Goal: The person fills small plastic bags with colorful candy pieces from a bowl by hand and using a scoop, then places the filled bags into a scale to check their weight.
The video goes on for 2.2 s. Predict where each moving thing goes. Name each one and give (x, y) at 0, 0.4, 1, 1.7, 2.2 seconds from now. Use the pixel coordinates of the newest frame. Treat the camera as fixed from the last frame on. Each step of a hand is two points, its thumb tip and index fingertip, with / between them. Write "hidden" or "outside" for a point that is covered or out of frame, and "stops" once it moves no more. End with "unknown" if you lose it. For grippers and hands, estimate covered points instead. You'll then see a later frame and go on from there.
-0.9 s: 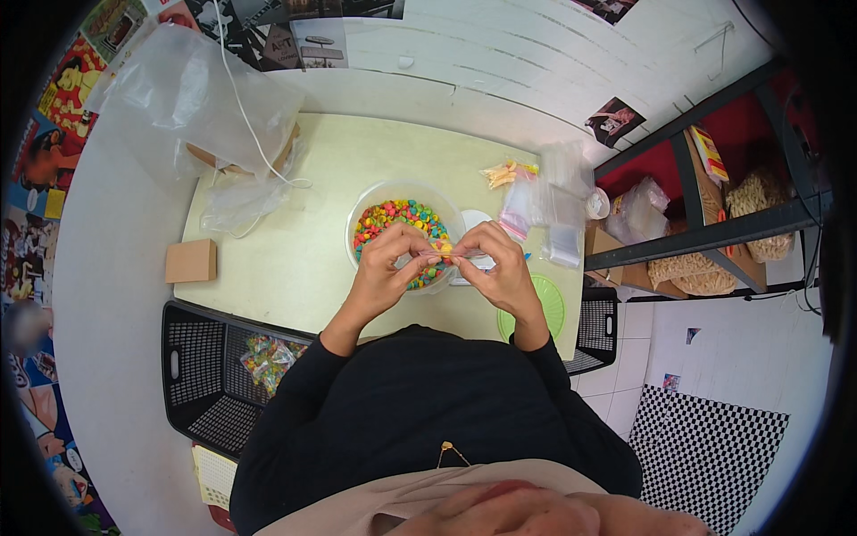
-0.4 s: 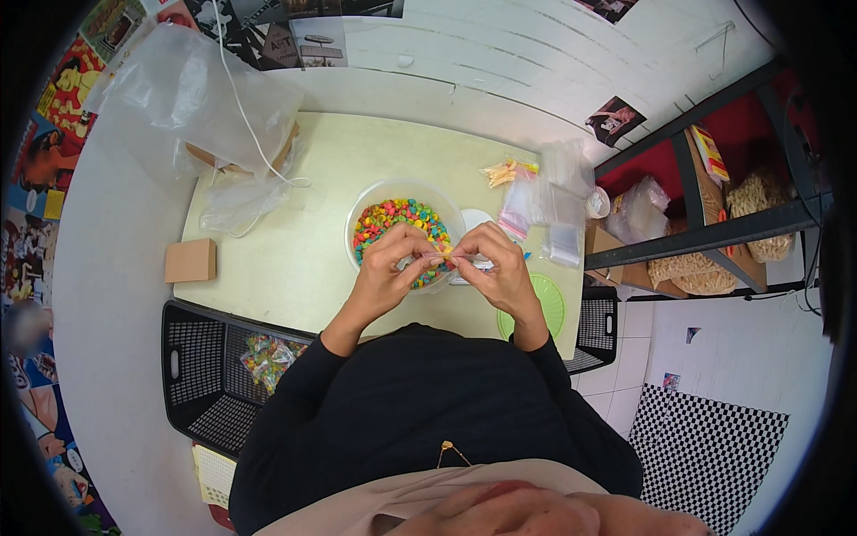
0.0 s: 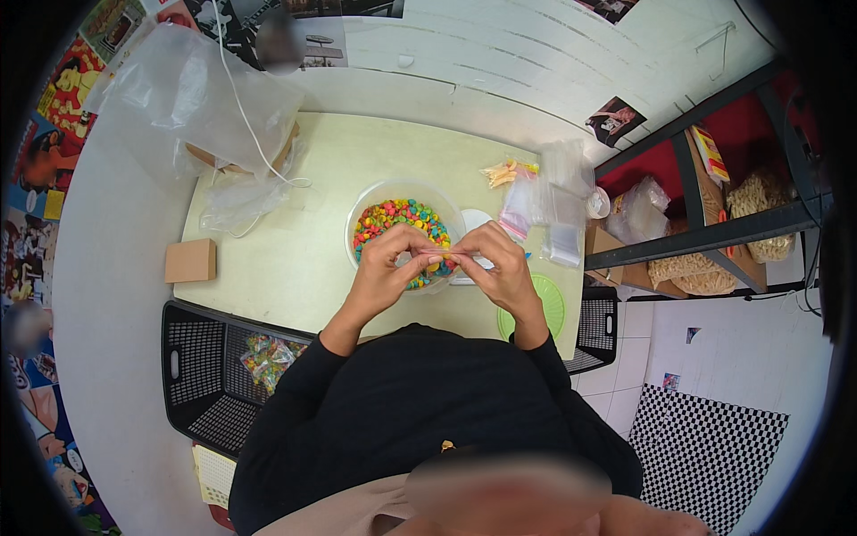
small zip bag of colorful candy: (439, 261) (440, 264) (440, 265) (437, 265) (434, 239)
left hand: (436, 259)/(432, 251) (437, 262)/(433, 256) (434, 258)/(431, 253) (433, 257)/(428, 254) (420, 239)/(418, 238)
right hand: (457, 257)/(460, 251) (457, 258)/(461, 253) (458, 260)/(462, 253) (449, 259)/(455, 253) (452, 250)/(466, 218)

